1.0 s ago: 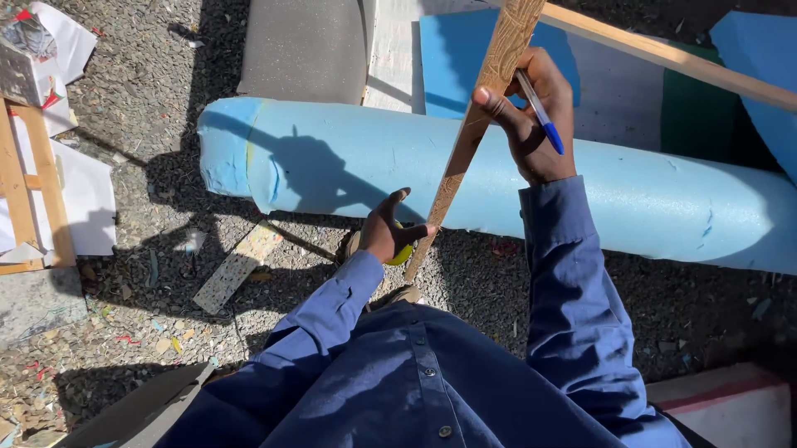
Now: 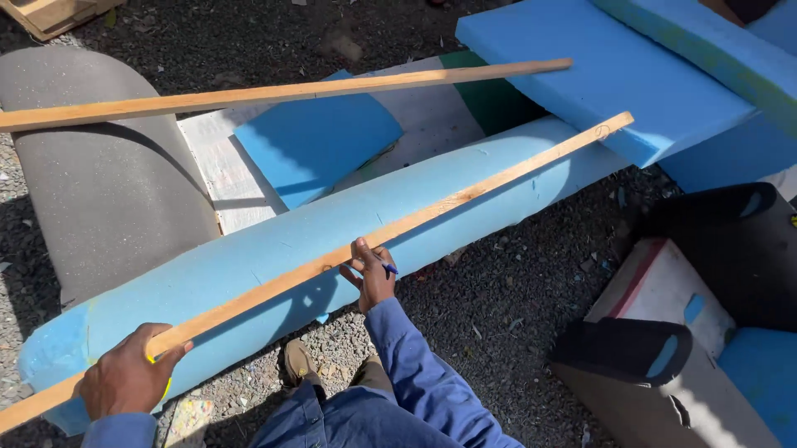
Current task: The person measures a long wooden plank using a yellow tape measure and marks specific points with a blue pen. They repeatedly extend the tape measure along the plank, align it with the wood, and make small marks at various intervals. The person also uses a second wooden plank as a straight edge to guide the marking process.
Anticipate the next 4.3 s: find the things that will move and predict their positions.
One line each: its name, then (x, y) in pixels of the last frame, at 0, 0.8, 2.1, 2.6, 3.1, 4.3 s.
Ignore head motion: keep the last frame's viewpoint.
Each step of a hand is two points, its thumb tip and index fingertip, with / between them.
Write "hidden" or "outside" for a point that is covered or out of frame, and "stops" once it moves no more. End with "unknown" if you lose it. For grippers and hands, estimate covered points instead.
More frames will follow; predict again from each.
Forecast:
long wooden plank: (334, 259) (315, 267) (379, 243) stops
yellow tape measure: (162, 381) hidden (287, 327) (316, 305) (344, 281) (311, 293)
blue pen: (387, 268) (352, 257) (331, 270) (536, 220) (520, 206) (523, 195)
left hand: (188, 343)/(167, 330) (164, 323)/(144, 310) (339, 292)/(319, 262) (345, 280)/(340, 296) (368, 259)/(365, 267) (332, 270)/(330, 277)
right hand: (360, 238)/(365, 253) (329, 249)/(339, 260) (310, 291)/(321, 299) (510, 208)/(504, 207) (504, 203)/(500, 208) (507, 195)/(504, 204)

